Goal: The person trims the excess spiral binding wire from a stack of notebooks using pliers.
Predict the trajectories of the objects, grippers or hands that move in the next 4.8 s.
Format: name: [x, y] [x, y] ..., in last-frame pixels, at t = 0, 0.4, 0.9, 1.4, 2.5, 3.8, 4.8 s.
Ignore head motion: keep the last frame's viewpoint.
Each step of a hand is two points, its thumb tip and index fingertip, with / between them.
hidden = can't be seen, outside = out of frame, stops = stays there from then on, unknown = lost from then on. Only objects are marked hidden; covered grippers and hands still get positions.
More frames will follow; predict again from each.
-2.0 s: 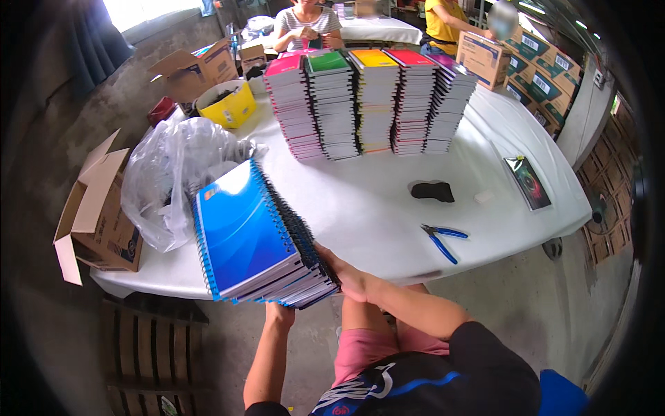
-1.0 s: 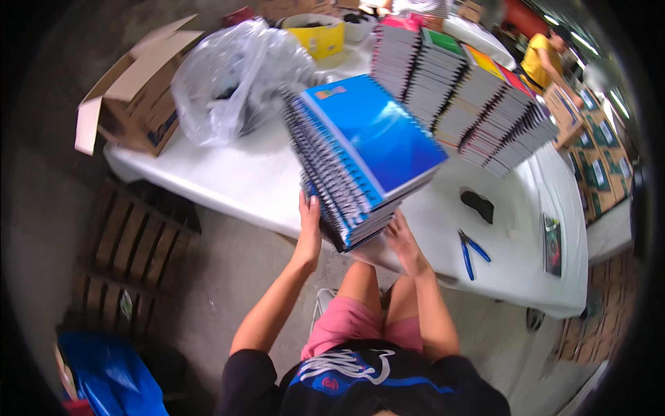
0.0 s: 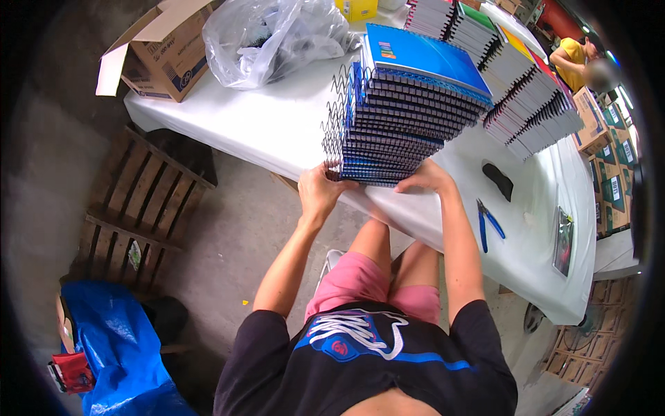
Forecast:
stack of blue spiral notebooks: [403, 109] [391, 117] [374, 116] [376, 117] [387, 109] [360, 114] [360, 115]
left hand: [353, 186]/[337, 166] [356, 195]/[342, 181] [280, 158]/[283, 139] [328, 125]/[350, 121] [270, 108]/[311, 74] [293, 126]/[320, 137] [316, 110]/[338, 122]
right hand: [396, 193]/[393, 159] [404, 193]/[389, 167] [447, 157]/[423, 121] [410, 133]/[389, 127] [485, 107]/[442, 70] [318, 198]/[332, 175] [310, 208]/[310, 190]

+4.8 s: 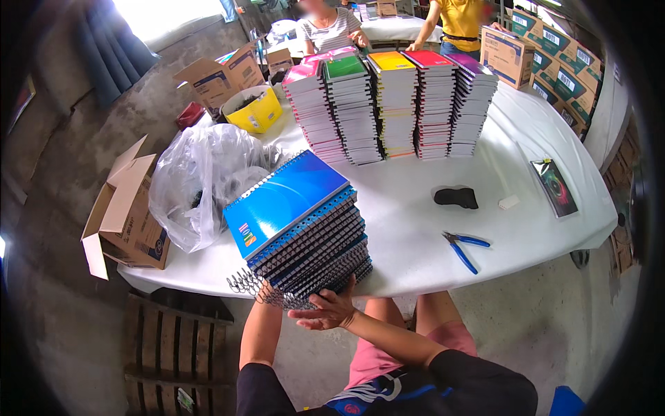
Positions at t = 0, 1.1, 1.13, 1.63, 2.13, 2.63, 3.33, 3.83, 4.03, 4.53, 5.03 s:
stack of blue spiral notebooks: [299, 229] [309, 249] stops
blue-handled pliers: [461, 246] [456, 243] [457, 244] [462, 244] [363, 314] [366, 312] [349, 308] [346, 308] [346, 305] stops
left hand: [270, 235]/[295, 233] outside outside [314, 383]/[305, 374] [321, 299]/[319, 296] [329, 298]/[319, 294] [317, 300]/[315, 292] [318, 299]/[317, 292] [319, 301]/[319, 296] [319, 304]/[319, 299] [309, 308]/[312, 301]
right hand: [299, 324]/[288, 313] [444, 252]/[454, 227] [445, 252]/[454, 227] [460, 256]/[467, 229] [369, 325]/[363, 299] [375, 319]/[367, 297] [360, 315]/[353, 293] [350, 312]/[352, 298] [353, 309]/[357, 297] [356, 311]/[354, 293] [359, 309]/[359, 294]

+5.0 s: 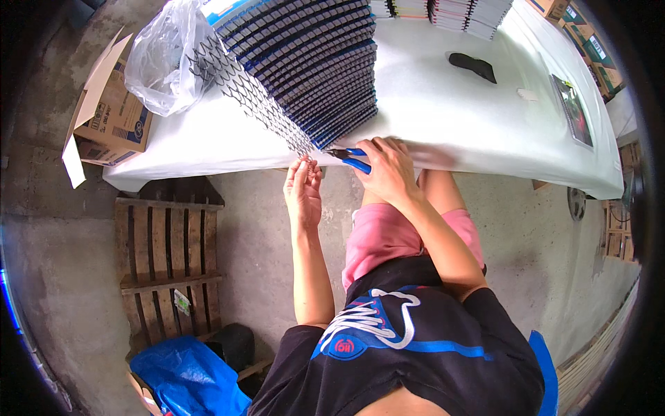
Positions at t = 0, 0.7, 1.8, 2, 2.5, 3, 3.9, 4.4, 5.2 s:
blue-handled pliers: [350, 157] [343, 153] [336, 152] [334, 152] [339, 152] [328, 148] [327, 146] [334, 145] [329, 143]
left hand: [300, 163]/[304, 156] [303, 147]/[304, 143] [306, 154]/[304, 147] [304, 153]/[303, 146] [281, 162]/[291, 149] [292, 142]/[296, 139] [294, 147]/[296, 140] [298, 145]/[294, 133] [298, 143]/[294, 134]
right hand: [359, 166]/[360, 147] [353, 165]/[353, 146] [348, 164]/[347, 139] [345, 163]/[347, 143] [346, 162]/[348, 137] [340, 160]/[344, 138] [341, 157]/[342, 137] [344, 156]/[344, 130] [344, 156]/[343, 136]

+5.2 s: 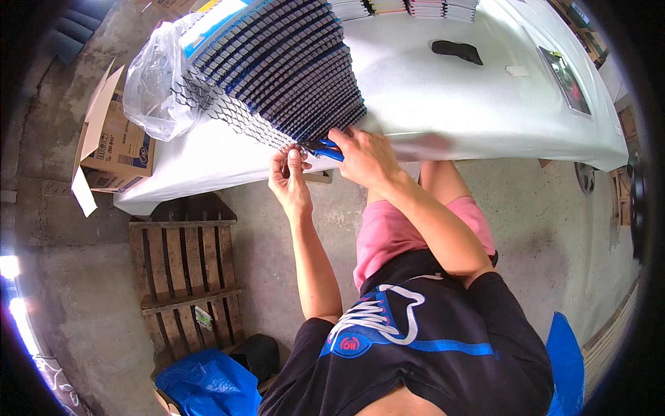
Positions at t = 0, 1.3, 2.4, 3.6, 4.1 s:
blue-handled pliers: [324, 148] [322, 142] [321, 142] [395, 134] [393, 138]
bunch of black wire clippings: [285, 171] [274, 172] [271, 171] hidden hidden
left hand: [293, 152]/[289, 143] [287, 153]/[282, 142] [282, 151]/[278, 140] [130, 119]/[142, 106] [163, 146]/[159, 107]
right hand: [341, 158]/[337, 139] [333, 153]/[330, 126] [328, 154]/[327, 127] [393, 143]/[392, 124] [391, 149]/[391, 126]

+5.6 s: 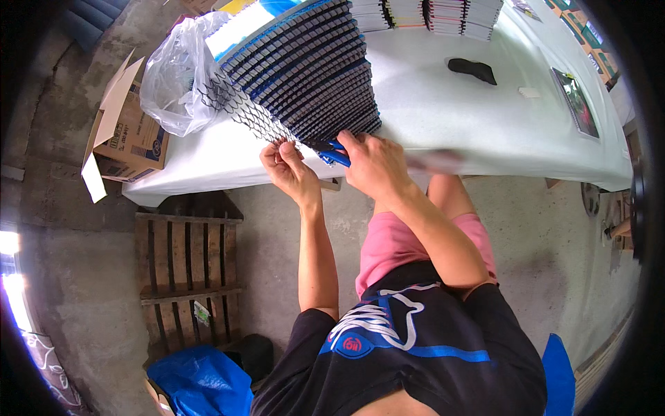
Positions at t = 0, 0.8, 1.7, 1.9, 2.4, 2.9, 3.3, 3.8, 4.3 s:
blue-handled pliers: [331, 152] [335, 149] [333, 148] [328, 148] [341, 148] [330, 145] [323, 146] [337, 140] [325, 141]
bunch of black wire clippings: hidden hidden hidden hidden [284, 170] [271, 160] stops
left hand: [281, 143]/[282, 145] [291, 152]/[269, 144] [288, 153]/[285, 143] [287, 154]/[284, 143] [268, 165]/[277, 150] [276, 134]/[279, 127] [274, 132]/[280, 133] [276, 136]/[281, 134] [277, 139]/[282, 135]
right hand: [349, 155]/[345, 143] [346, 159]/[344, 133] [340, 158]/[342, 134] [339, 155]/[338, 136] [349, 157]/[343, 129] [338, 155]/[340, 129] [335, 155]/[335, 130] [345, 151]/[344, 124] [337, 150]/[339, 129]

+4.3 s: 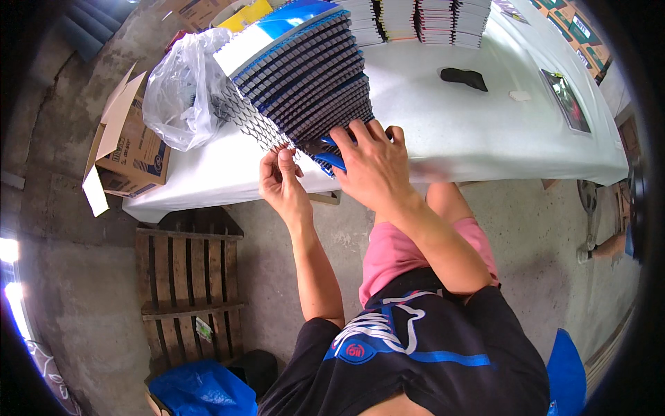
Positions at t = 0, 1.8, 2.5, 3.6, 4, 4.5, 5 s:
left hand: [281, 151]/[285, 148] [262, 165]/[270, 152] [274, 145]/[280, 140] [283, 146]/[273, 131] [283, 142]/[275, 132] [278, 147]/[274, 135] [277, 149]/[275, 135]

